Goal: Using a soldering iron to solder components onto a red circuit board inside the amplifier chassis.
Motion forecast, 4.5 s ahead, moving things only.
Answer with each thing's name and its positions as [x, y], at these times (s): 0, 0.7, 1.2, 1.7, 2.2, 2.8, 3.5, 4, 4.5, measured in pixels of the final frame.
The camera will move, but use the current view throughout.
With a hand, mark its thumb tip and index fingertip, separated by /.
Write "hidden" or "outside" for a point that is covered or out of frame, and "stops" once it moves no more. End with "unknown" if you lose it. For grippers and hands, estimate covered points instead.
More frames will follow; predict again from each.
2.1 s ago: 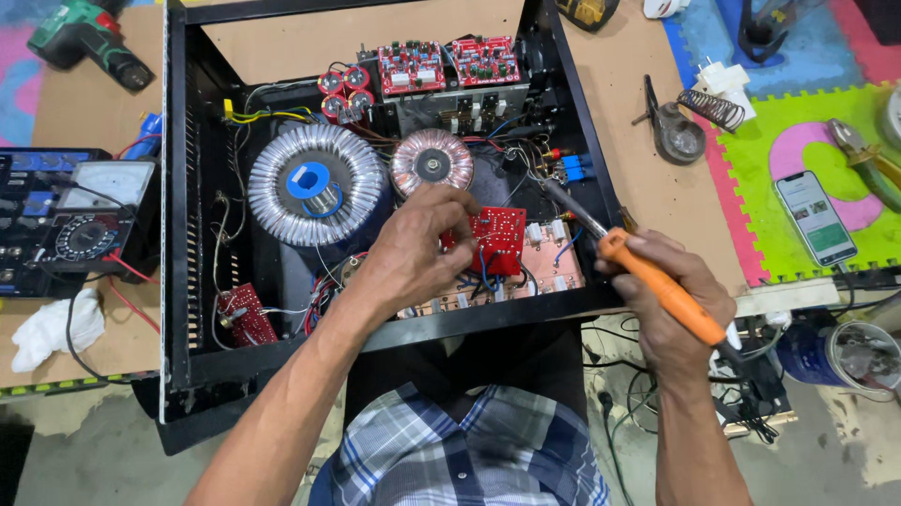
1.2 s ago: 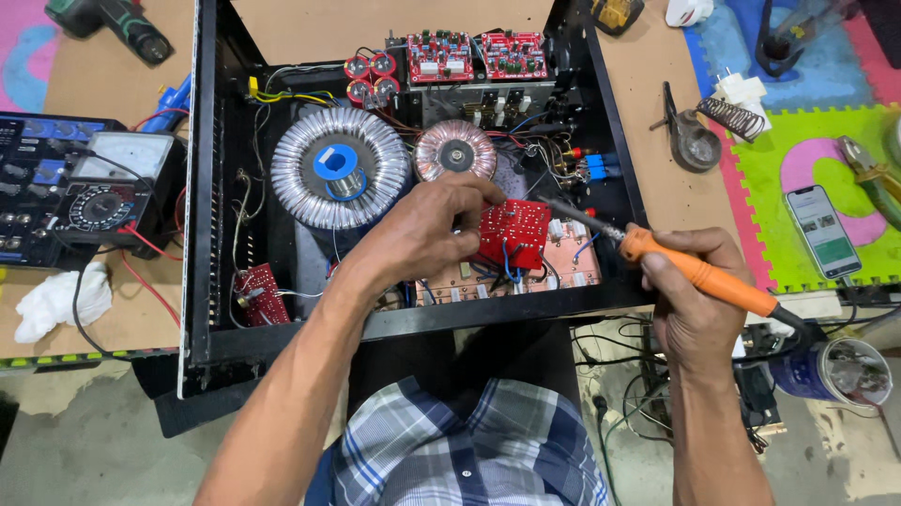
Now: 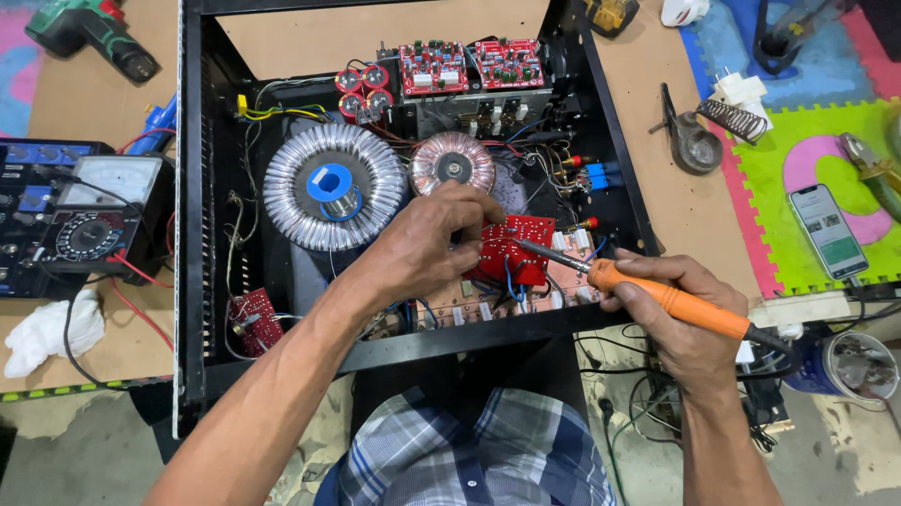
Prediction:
orange soldering iron: [633, 288] [629, 287] [632, 288] [630, 288] [632, 288] [641, 293] [617, 306] stops
right hand: [621, 285]/[627, 265] [618, 284]/[622, 264] [621, 284]/[625, 264] [619, 284]/[623, 266] [622, 283]/[628, 265] [629, 294]/[635, 274] [602, 310]/[610, 290] stops

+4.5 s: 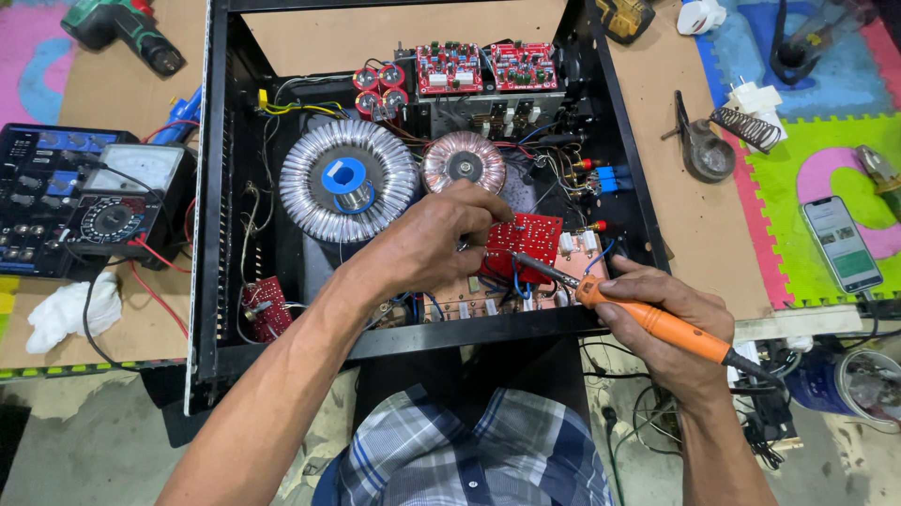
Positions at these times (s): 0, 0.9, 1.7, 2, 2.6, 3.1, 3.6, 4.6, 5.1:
orange soldering iron: [621, 305] [627, 307] [612, 307] [597, 307] [592, 303] [591, 303] [591, 303] [649, 294] [613, 302]
left hand: [468, 254]/[460, 255] [467, 255]/[461, 256] [458, 260]/[453, 255] [458, 261]/[449, 254] [458, 259]/[451, 253] [459, 259]/[450, 252] [460, 259]/[454, 252] [456, 251]/[511, 219] [464, 249]/[458, 249]
right hand: [604, 307]/[611, 287] [613, 306]/[622, 287] [595, 313]/[605, 290] [580, 314]/[589, 287] [576, 312]/[583, 283] [575, 314]/[583, 285] [576, 312]/[585, 283] [642, 288]/[644, 272] [600, 309]/[605, 280]

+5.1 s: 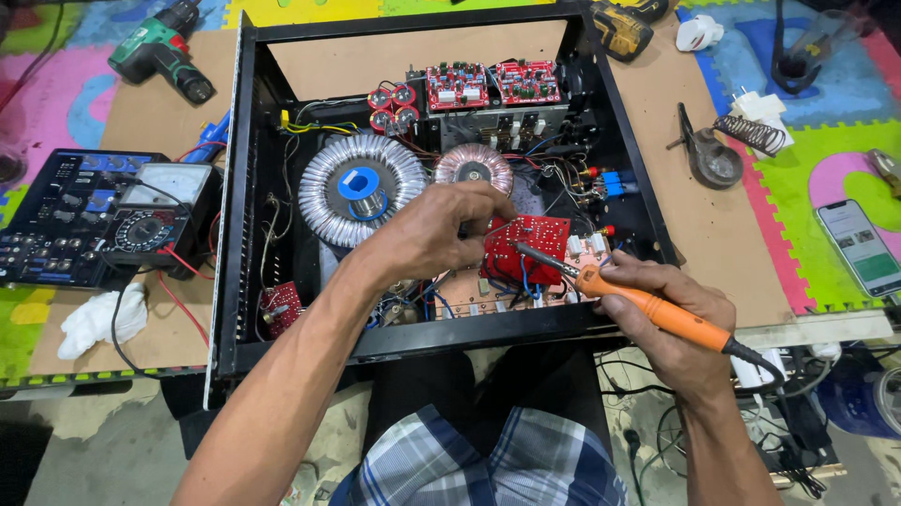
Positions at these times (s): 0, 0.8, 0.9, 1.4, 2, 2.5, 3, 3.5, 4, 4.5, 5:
orange soldering iron: [621, 294] [605, 292] [604, 292] [604, 291] [612, 294] [605, 293] [611, 293] [628, 293] [632, 276] [637, 276] [624, 272]
left hand: [472, 247]/[466, 245] [473, 249]/[467, 250] [472, 248]/[466, 250] [474, 251]/[472, 251] [472, 251]/[466, 250] [479, 243]/[491, 247] [478, 249]/[474, 253] [472, 256]/[467, 253] [466, 258]/[463, 254] [468, 252]/[459, 246] [469, 251]/[461, 240]
right hand: [608, 302]/[612, 273] [592, 303]/[598, 271] [590, 303]/[597, 271] [591, 305]/[598, 273] [600, 303]/[606, 273] [591, 305]/[598, 274] [598, 302]/[604, 275] [619, 296]/[620, 273] [624, 276]/[624, 257] [631, 277]/[629, 257] [616, 271]/[616, 254]

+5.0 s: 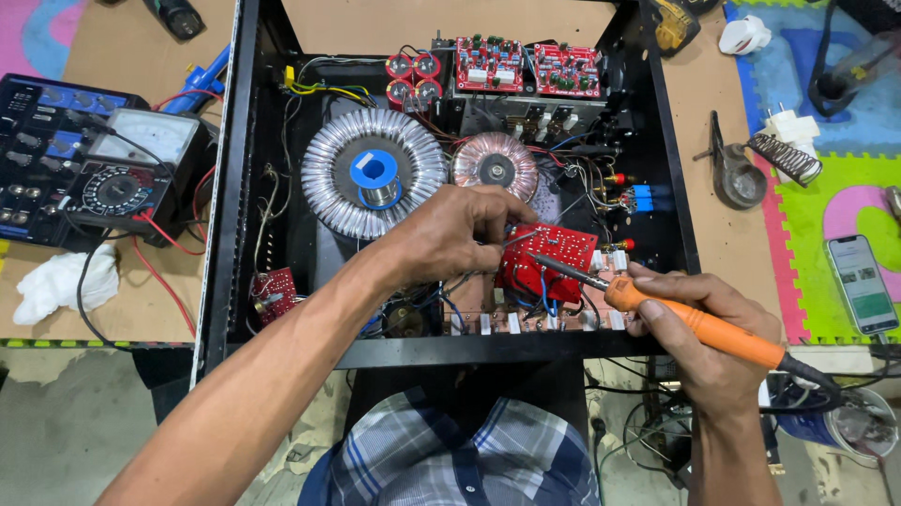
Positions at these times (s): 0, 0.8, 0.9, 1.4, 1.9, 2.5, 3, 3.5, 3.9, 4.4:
orange soldering iron: [655, 306] [657, 313] [656, 314] [649, 311] [647, 310] [648, 310] [647, 310] [659, 310] [671, 314] [677, 315]
thin grey wire: [512, 243] [522, 239] [523, 237] [524, 236] [524, 236] [523, 237] [523, 238] [526, 236] stops
left hand: [488, 259]/[482, 249] [506, 246]/[494, 247] [508, 246]/[497, 249] [512, 246]/[497, 248] [512, 245]/[502, 250] [509, 247]/[495, 249] [509, 247]/[498, 250] [510, 243]/[497, 245] [520, 244]/[539, 226] [515, 250]/[502, 252]
right hand: [648, 304]/[649, 285] [643, 309]/[650, 291] [640, 311]/[647, 292] [632, 309]/[641, 289] [632, 308]/[639, 290] [630, 309]/[640, 289] [631, 308]/[639, 289] [648, 305]/[654, 286] [657, 306]/[666, 291] [666, 306]/[671, 291]

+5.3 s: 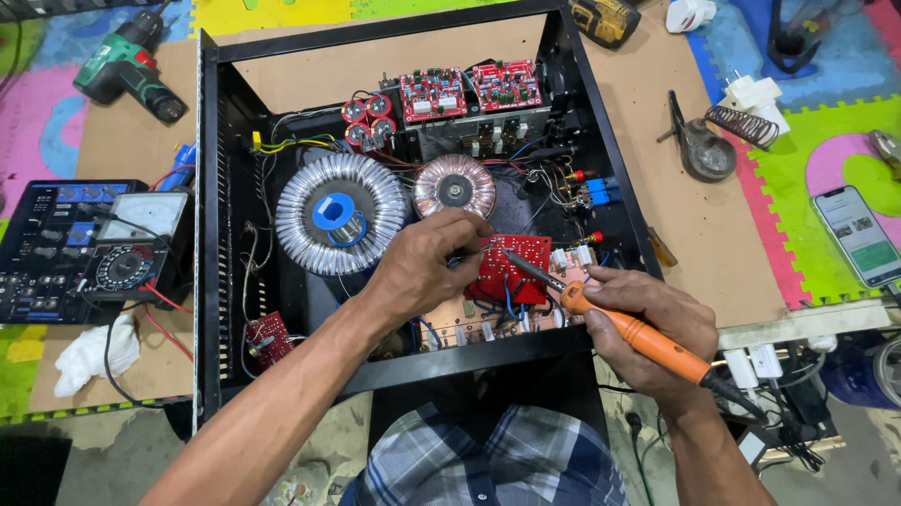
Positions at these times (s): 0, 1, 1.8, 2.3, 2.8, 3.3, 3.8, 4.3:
orange soldering iron: [604, 315] [598, 313] [624, 315] [603, 269] [525, 243] [602, 258] [623, 317] [604, 312]
left hand: [483, 256]/[473, 257] [478, 257]/[474, 260] [476, 256]/[474, 258] [486, 252]/[495, 246] [487, 250]/[494, 237] [482, 254]/[484, 246] [466, 262]/[462, 260] [470, 252]/[471, 262]
right hand: [583, 311]/[590, 297] [579, 311]/[585, 297] [613, 305]/[614, 295] [564, 279]/[576, 255] [509, 258]/[498, 234] [573, 258]/[580, 241] [612, 310]/[618, 290] [587, 307]/[597, 294]

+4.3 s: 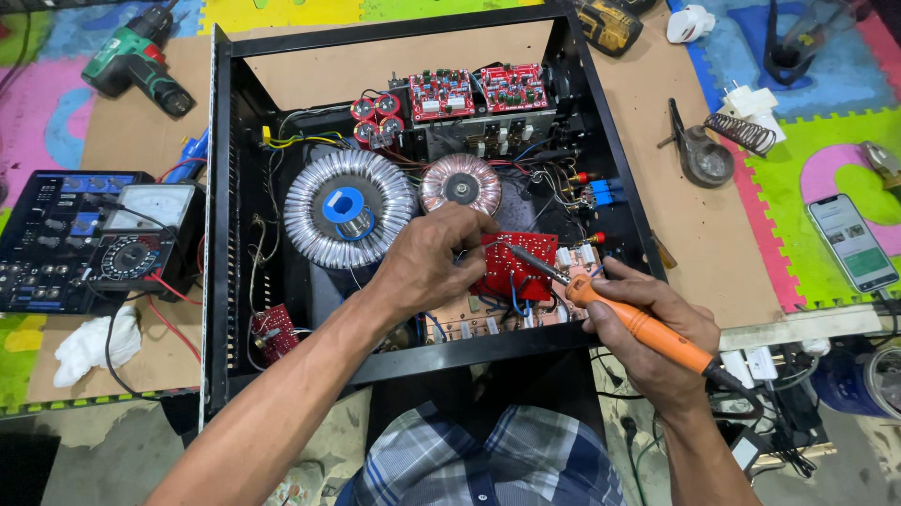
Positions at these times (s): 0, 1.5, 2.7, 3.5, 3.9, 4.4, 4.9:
orange soldering iron: [610, 306] [631, 307] [661, 288] [640, 301] [644, 299] [654, 292] [664, 299]
left hand: [478, 247]/[480, 255] [474, 254]/[485, 246] [492, 249]/[495, 243] [487, 249]/[485, 249] stops
right hand: [593, 302]/[603, 288] [624, 300]/[631, 283] [636, 298]/[662, 271] [629, 292]/[635, 282] [633, 292]/[641, 280] [641, 296]/[662, 273] [657, 296]/[675, 280]

